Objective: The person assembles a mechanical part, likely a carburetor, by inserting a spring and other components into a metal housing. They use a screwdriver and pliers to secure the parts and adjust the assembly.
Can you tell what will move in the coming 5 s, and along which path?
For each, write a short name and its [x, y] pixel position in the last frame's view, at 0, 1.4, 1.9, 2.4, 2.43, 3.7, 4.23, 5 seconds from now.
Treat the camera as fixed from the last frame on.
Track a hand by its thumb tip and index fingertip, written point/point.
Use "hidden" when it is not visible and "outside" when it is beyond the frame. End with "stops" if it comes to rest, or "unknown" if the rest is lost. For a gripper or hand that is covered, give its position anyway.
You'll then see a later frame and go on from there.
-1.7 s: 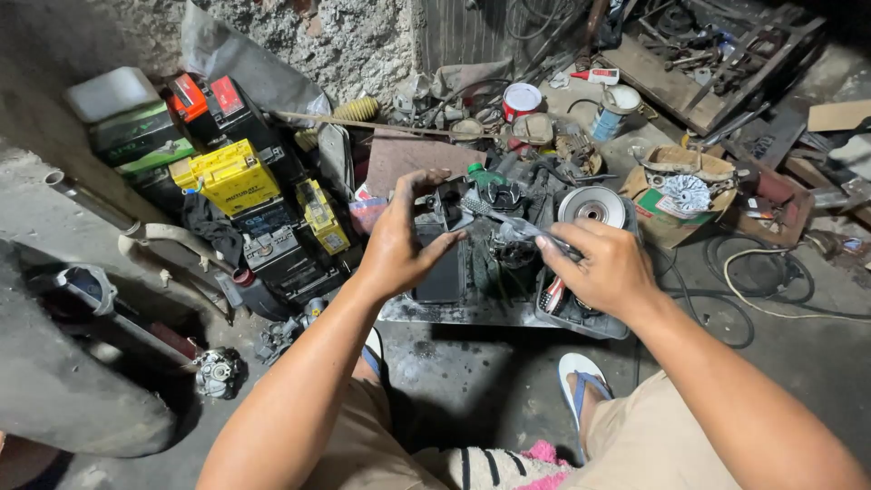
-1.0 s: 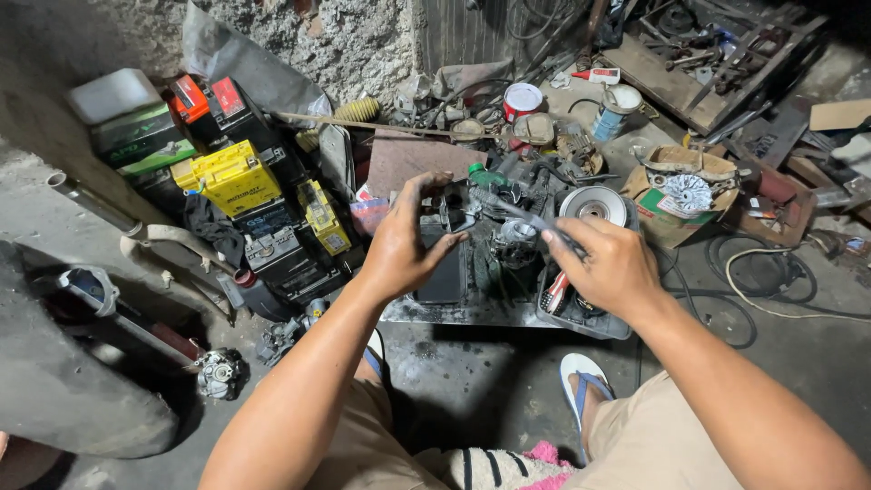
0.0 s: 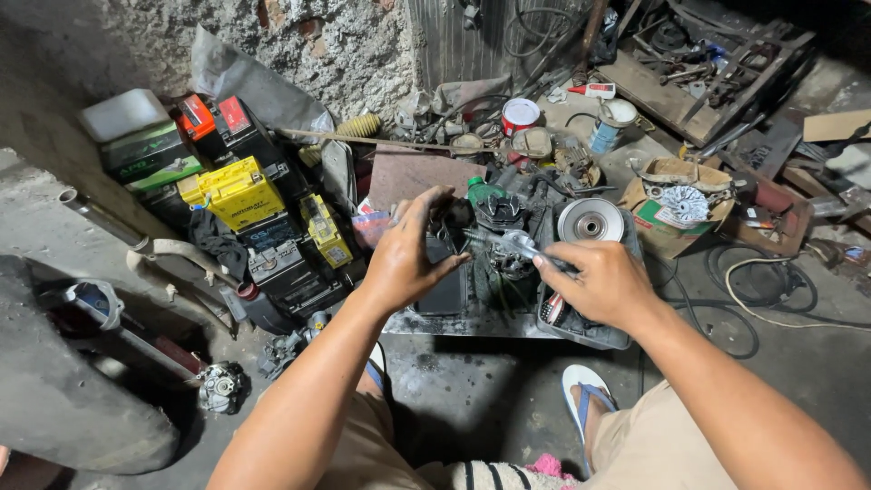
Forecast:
metal carburetor float bowl: [444, 225] [441, 229] [439, 221] [452, 229] [454, 230] [451, 230] [454, 239] [455, 231]
gray-green toothbrush: [521, 249] [518, 249] [516, 244] [526, 266] [526, 266] [522, 269] [519, 270] [519, 251]
left hand: [465, 257]/[445, 185] [472, 261]/[440, 195] [468, 246]/[436, 181] [454, 253]/[465, 196] [456, 253]/[466, 198] [471, 252]/[462, 191] [463, 267]/[462, 208] [456, 259]/[448, 207]
right hand: [545, 267]/[546, 255] [541, 267]/[544, 258] [538, 260]/[542, 249] [528, 277]/[538, 264] [530, 275]/[539, 261] [534, 283]/[538, 275] [531, 285]/[538, 274] [535, 268]/[543, 255]

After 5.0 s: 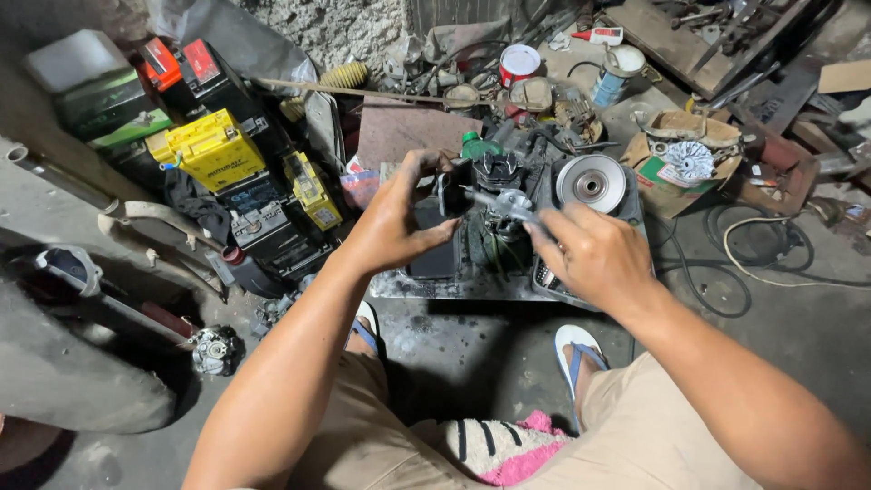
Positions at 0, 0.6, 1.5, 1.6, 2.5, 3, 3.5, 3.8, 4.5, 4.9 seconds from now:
metal carburetor float bowl: [450, 192] [454, 189] [444, 189] [446, 190] [447, 182] [441, 167] [445, 178] [444, 179] [437, 161] [439, 162]
gray-green toothbrush: [517, 214] [515, 227] [509, 221] [515, 210] [510, 207] [513, 201] [510, 196] [517, 210] [518, 209] [518, 198]
left hand: [451, 222]/[442, 167] [459, 222]/[460, 152] [462, 213]/[444, 149] [462, 218]/[448, 154] [464, 192]/[437, 153] [436, 170]/[421, 151] [439, 174]/[423, 142] [441, 173]/[428, 144] [430, 162]/[417, 124] [438, 174]/[421, 121]
right hand: [534, 231]/[543, 217] [529, 245]/[529, 236] [525, 242]/[527, 230] [533, 234]/[538, 218] [530, 234]/[532, 217] [534, 225]/[536, 214] [536, 218]/[538, 201] [539, 233]/[534, 222] [534, 233]/[535, 217] [537, 225]/[539, 207]

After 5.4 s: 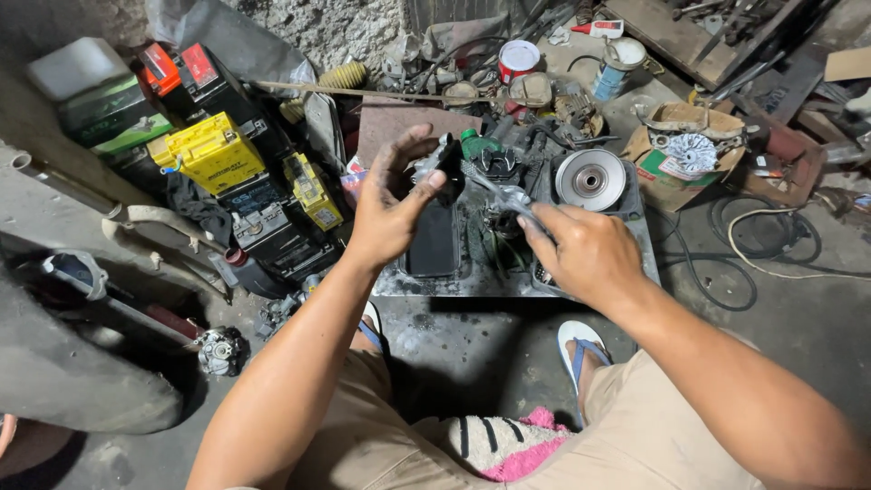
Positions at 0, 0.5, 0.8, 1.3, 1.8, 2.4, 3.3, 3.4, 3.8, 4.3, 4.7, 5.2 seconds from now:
metal carburetor float bowl: [437, 166] [442, 180] [433, 157] [448, 166] [440, 159] [448, 168] [442, 186] [442, 181] [437, 179] [456, 174] [455, 179] [456, 184]
gray-green toothbrush: [506, 199] [511, 201] [512, 204] [519, 197] [521, 192] [517, 186] [515, 192] [518, 202] [519, 205] [518, 181] stops
left hand: [440, 176]/[420, 126] [457, 204]/[449, 144] [441, 183]/[424, 124] [448, 195]/[431, 132] [446, 186]/[424, 128] [450, 193]/[433, 136] [449, 180]/[450, 164] [441, 167]/[446, 162] [421, 148]/[442, 179] [426, 161]/[449, 160] [433, 165]/[450, 176] [429, 154]/[458, 182]
right hand: [529, 230]/[532, 215] [531, 227]/[534, 210] [538, 233]/[534, 221] [543, 224]/[545, 211] [544, 210]/[546, 197] [544, 215]/[544, 199] [544, 210]/[544, 193] [538, 224]/[542, 210] [541, 227]/[545, 214] [537, 209]/[540, 194] [548, 205]/[550, 192] [545, 206]/[548, 192]

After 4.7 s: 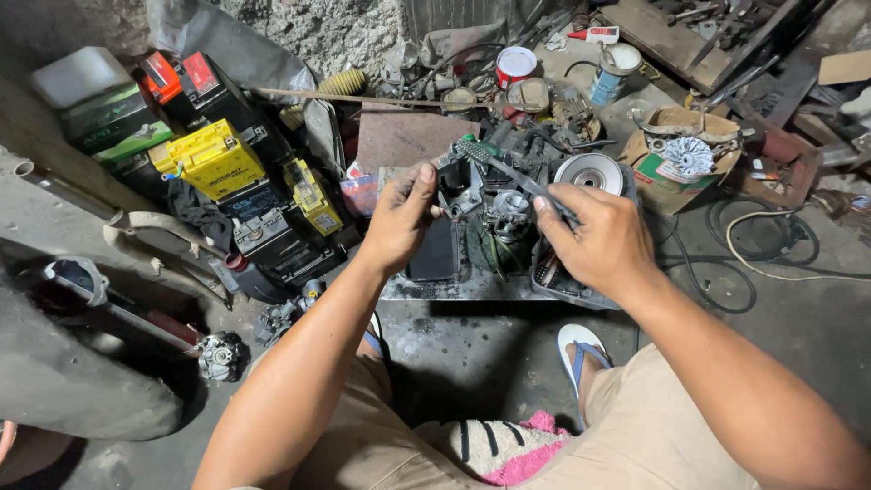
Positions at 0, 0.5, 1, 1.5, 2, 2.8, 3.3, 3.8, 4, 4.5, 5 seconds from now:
metal carburetor float bowl: [453, 182] [454, 187] [446, 183] [432, 174] [439, 182] [406, 159] [405, 161] [391, 169] [411, 172] stops
gray-green toothbrush: [520, 180] [520, 184] [533, 187] [519, 202] [514, 194] [484, 219] [457, 246] [486, 165] [472, 187] [471, 204] [471, 196]
left hand: [431, 168]/[448, 179] [427, 158]/[455, 185] [406, 149]/[447, 172] [454, 184]/[429, 153] [463, 209]/[439, 157] [387, 135]/[398, 152] [365, 153]/[401, 159] [342, 150]/[392, 170] [368, 148]/[405, 167] [369, 154]/[411, 155] [372, 160]/[401, 134]
right hand: [544, 208]/[547, 195] [542, 208]/[545, 195] [550, 208]/[556, 197] [548, 232]/[551, 224] [542, 221]/[539, 209] [500, 231]/[500, 222] [475, 255]/[480, 253] [517, 186]/[516, 180] [496, 204]/[498, 192] [489, 226]/[501, 220] [487, 218]/[494, 210]

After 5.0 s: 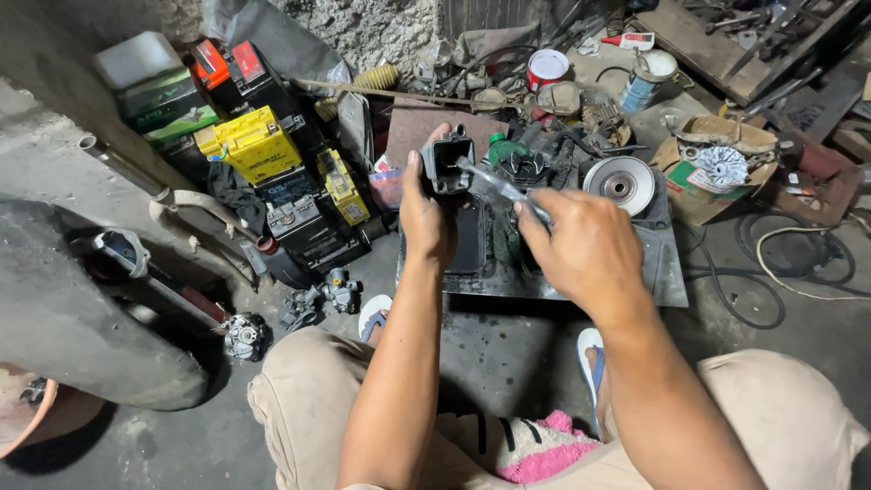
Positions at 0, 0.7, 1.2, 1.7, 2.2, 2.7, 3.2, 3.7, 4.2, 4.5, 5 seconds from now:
left hand: [411, 149]/[440, 125] [402, 155]/[429, 127] [400, 160]/[424, 128] [407, 157]/[424, 126] [393, 154]/[426, 135] [413, 142]/[442, 135] [414, 140]/[447, 141] [413, 139]/[446, 139] [412, 141]/[450, 140] [412, 146]/[446, 142] [413, 146]/[447, 135]

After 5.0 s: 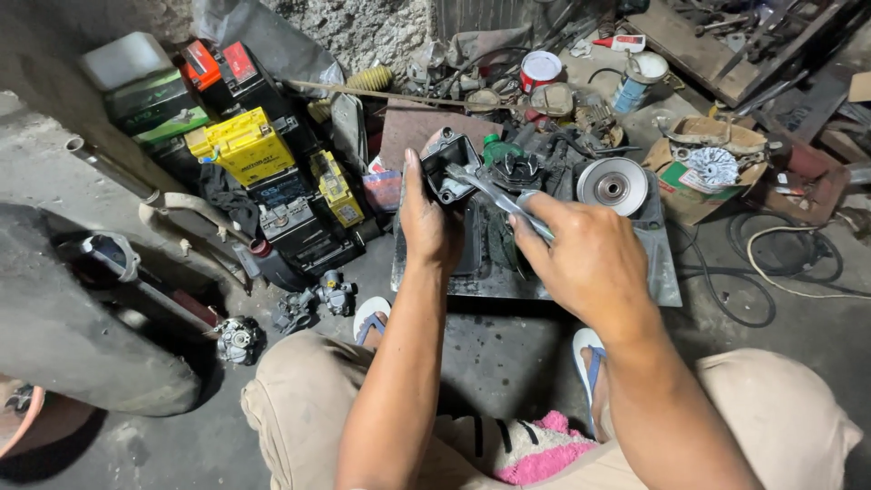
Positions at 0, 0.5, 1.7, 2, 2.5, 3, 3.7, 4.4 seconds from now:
metal carburetor float bowl: [450, 167] [451, 169] [435, 163] [428, 164] [430, 166] [443, 171] [423, 158] [429, 159]
gray-green toothbrush: [501, 200] [504, 201] [514, 192] [508, 196] [506, 203] [491, 224] [500, 212] [508, 196]
left hand: [406, 147]/[441, 136] [405, 153]/[440, 135] [406, 163]/[415, 118] [395, 166]/[406, 116] [400, 168]/[405, 119] [417, 172]/[417, 124] [385, 162]/[391, 127] [388, 158]/[402, 127]
right hand: [520, 223]/[529, 219] [519, 222]/[527, 215] [538, 221]/[545, 214] [532, 225]/[541, 218] [524, 228]/[536, 225] [506, 246]/[512, 235] [524, 238]/[535, 230] [522, 217]/[531, 210]

